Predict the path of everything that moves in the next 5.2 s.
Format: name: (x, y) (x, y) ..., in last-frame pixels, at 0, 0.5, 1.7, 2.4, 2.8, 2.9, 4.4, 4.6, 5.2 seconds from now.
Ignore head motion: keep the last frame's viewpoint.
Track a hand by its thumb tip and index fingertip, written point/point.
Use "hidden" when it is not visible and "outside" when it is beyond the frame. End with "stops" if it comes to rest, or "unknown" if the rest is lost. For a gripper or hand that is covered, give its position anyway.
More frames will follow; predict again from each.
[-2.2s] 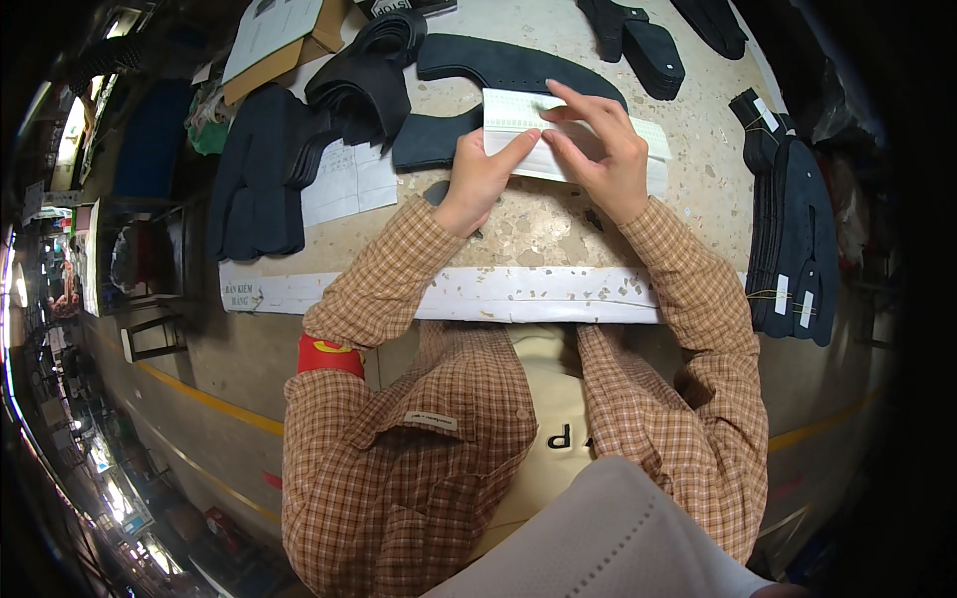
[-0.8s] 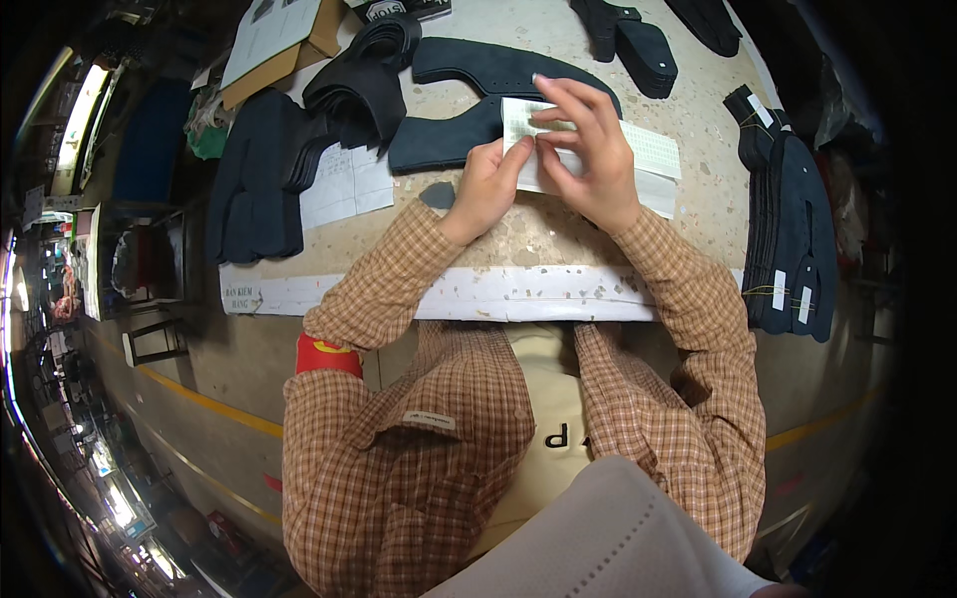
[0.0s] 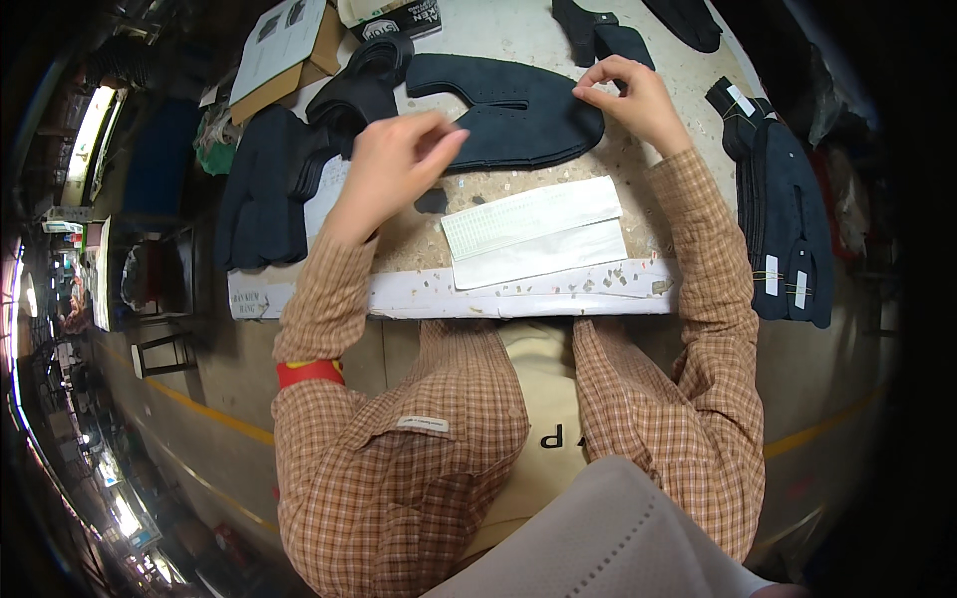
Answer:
stack of navy shoe uppers: (516, 114) (500, 96) (495, 108) (499, 105) (501, 102) (502, 101) (502, 100) (503, 102) (494, 102)
left hand: (459, 144)/(446, 146) (560, 157)/(550, 111) (563, 163)/(558, 110) (558, 153)/(554, 115) (538, 122)/(551, 102) (545, 132)/(554, 104) (546, 130)/(546, 108) (556, 157)/(555, 117) (548, 134)/(549, 109)
right hand: (579, 93)/(586, 89) (575, 104)/(580, 99) (575, 117)/(576, 89) (577, 116)/(581, 101) (584, 112)/(596, 99) (574, 121)/(586, 109) (573, 118)/(570, 102) (597, 104)/(594, 93) (577, 116)/(570, 109)

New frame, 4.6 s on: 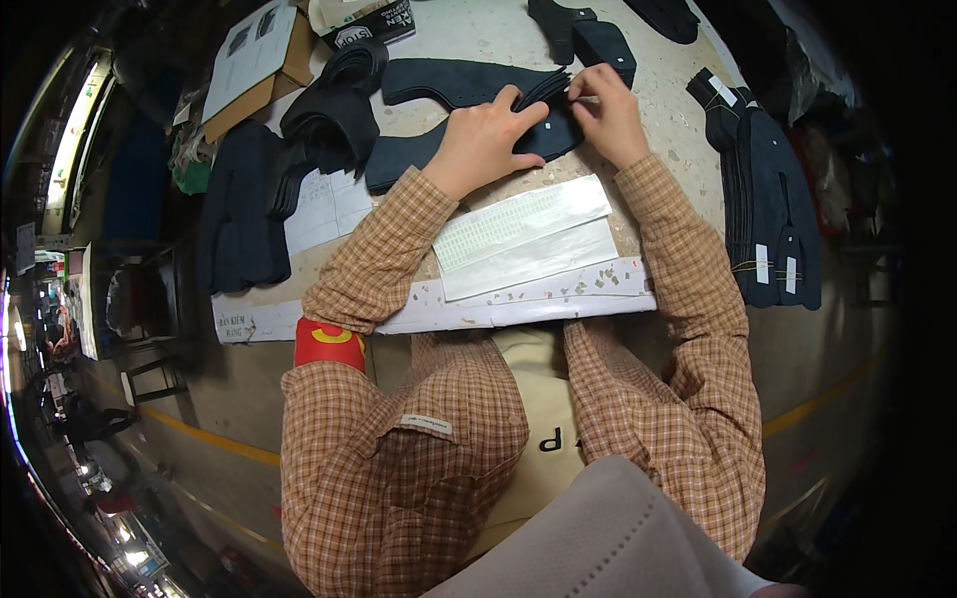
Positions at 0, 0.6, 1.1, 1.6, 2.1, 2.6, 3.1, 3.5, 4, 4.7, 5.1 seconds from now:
white sticker sheet: (525, 238) (525, 238) (525, 238) (525, 238) (525, 238) (518, 245) (519, 198) (527, 203) (524, 228) (531, 233) (531, 233)
stack of navy shoe uppers: (481, 105) (473, 106) (482, 107) (346, 80) (324, 126) (338, 122) stops
left hand: (540, 159)/(537, 118) (531, 136)/(531, 110) (524, 137)/(540, 110) (298, 46)/(278, 30) (252, 105)/(231, 104) (417, 217)/(409, 192) (460, 213)/(464, 212) (457, 208)/(466, 204) (437, 234)/(439, 238) (552, 158)/(546, 120) (524, 114)/(543, 75)
right hand: (578, 102)/(575, 91) (558, 116)/(551, 108) (621, 68)/(617, 62) (613, 68)/(607, 62) (583, 82)/(576, 77) (504, 205)/(498, 191) (510, 155)/(504, 145) (479, 204)/(478, 191) (534, 137)/(535, 129) (567, 107)/(572, 103) (569, 116)/(571, 112)

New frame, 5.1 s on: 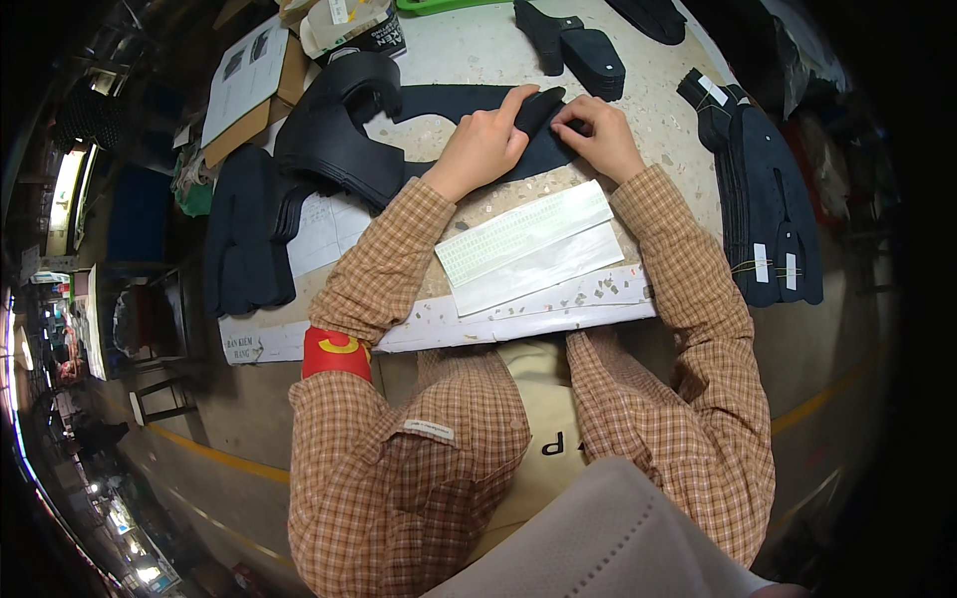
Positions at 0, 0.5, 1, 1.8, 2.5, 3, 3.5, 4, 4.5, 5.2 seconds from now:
white sticker sheet: (529, 247) (529, 247) (529, 247) (552, 204) (677, 134) stops
stack of navy shoe uppers: (336, 129) (336, 129) (336, 129) (336, 129) (336, 129) (336, 129) (332, 146) (333, 135) (418, 98) (518, 128)
left hand: (516, 128)/(533, 88) (538, 138)/(541, 100) (440, 215)/(433, 212) (377, 227)/(382, 223) (286, 219)/(257, 207) (257, 199)/(260, 189) (296, 121)/(316, 117) (298, 106)/(313, 103) (424, 127)/(399, 86) (486, 189)/(469, 112)
right hand: (561, 127)/(563, 123) (596, 97)/(597, 95) (566, 135)/(558, 128) (621, 179)/(626, 164) (717, 105)/(720, 83) (530, 89)/(526, 73) (559, 113)/(555, 93) (555, 128)/(573, 115) (586, 75)/(571, 83) (568, 92)/(594, 70)

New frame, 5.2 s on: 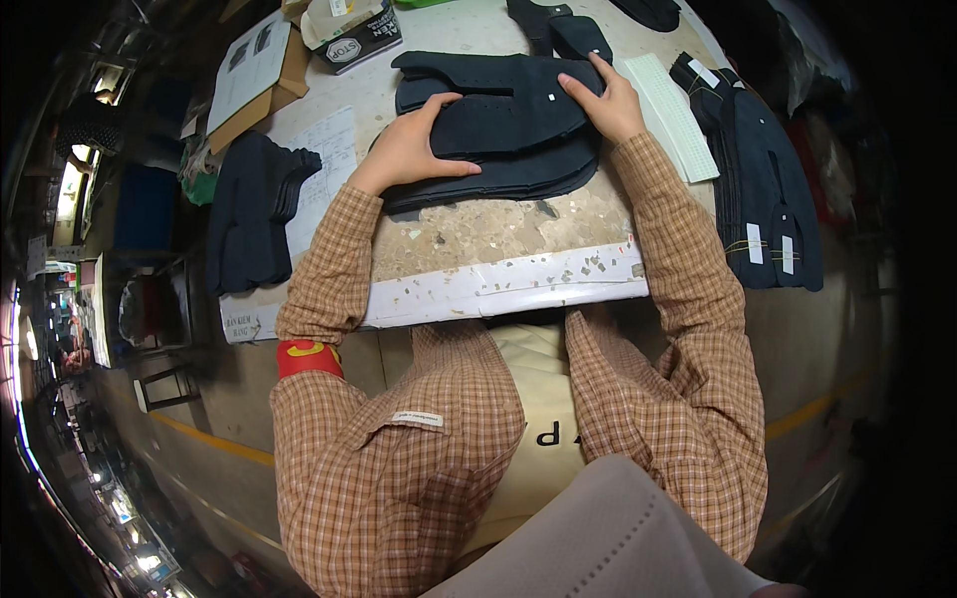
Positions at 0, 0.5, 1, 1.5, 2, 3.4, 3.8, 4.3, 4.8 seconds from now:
stack of navy shoe uppers: (501, 108) (506, 132) (344, 57) (500, 139) (505, 147) (500, 113) (438, 114) (382, 155) (488, 144)
left hand: (475, 169)/(460, 96) (459, 197)/(465, 118) (295, 123)/(272, 44) (436, 215)/(427, 131) (450, 224)/(447, 153) (466, 207)/(452, 143) (429, 167)/(430, 141) (362, 135)/(442, 120) (354, 86)/(361, 175)
right hand: (557, 76)/(585, 56) (576, 129)/(588, 113) outside (559, 100)/(546, 71) (590, 148)/(610, 117) (572, 84)/(586, 101) (461, 73)/(479, 16) (421, 185)/(336, 110) outside

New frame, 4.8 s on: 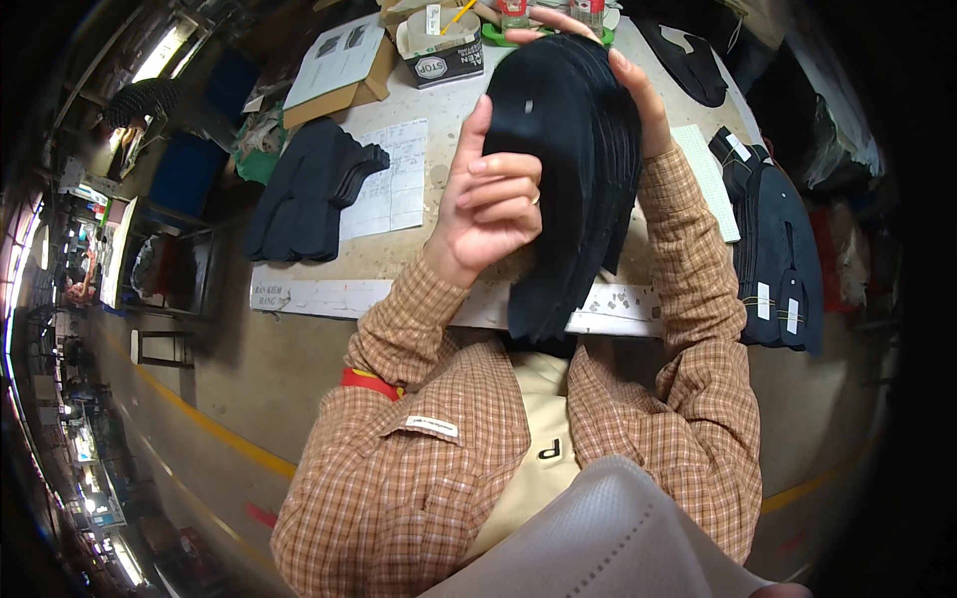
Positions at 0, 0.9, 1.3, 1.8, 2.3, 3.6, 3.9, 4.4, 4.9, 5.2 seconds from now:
stack of navy shoe uppers: (565, 164) (543, 180) (532, 133) (552, 132) (535, 184) (536, 184) (535, 189) (541, 182) (544, 178) (535, 142)
left hand: (462, 95)/(459, 164) (456, 128)/(513, 131) (474, 109)/(504, 147) (495, 214)/(472, 153) (458, 217)/(466, 198) (536, 216)/(539, 188) (438, 199)/(460, 196) (494, 282)/(475, 197) (500, 265)/(509, 195) (489, 223)/(500, 161)
right hand: (618, 59)/(545, 7) (571, 187)/(510, 91) (537, 139)/(573, 33) (538, 96)/(558, 29) (533, 92)/(539, 95) (649, 192)/(615, 174) (533, 229)/(516, 222) (565, 255)/(593, 177) (582, 276)/(580, 199) (575, 227)/(572, 159)

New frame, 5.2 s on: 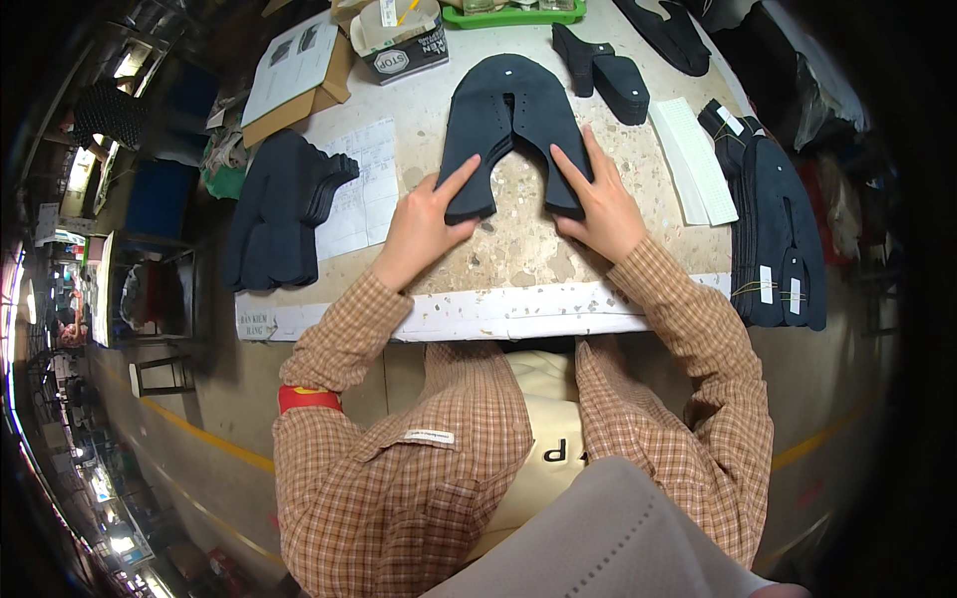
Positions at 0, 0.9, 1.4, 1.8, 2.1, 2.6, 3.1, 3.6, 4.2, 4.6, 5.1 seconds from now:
stack of navy shoe uppers: (513, 132) (495, 68) stops
small stack of dark heel pieces: (577, 58) (577, 58) (577, 58) (577, 58) (577, 58) (577, 58) (578, 55) (579, 58) (574, 49) (566, 43) (553, 40)
left hand: (472, 224)/(477, 157) (462, 141)/(450, 96) (459, 125)/(431, 102) (462, 139)/(443, 88) (463, 144)/(453, 114) (461, 141)/(454, 123) stops
right hand: (563, 218)/(555, 147) (555, 131)/(549, 85) (547, 116)/(565, 92) (543, 142)/(546, 89) (600, 86)/(586, 55) (587, 65)/(581, 47) (596, 34)/(610, 35) (586, 52)/(614, 50) (571, 31)/(598, 41) (565, 28)/(590, 35) (585, 50)/(584, 44)

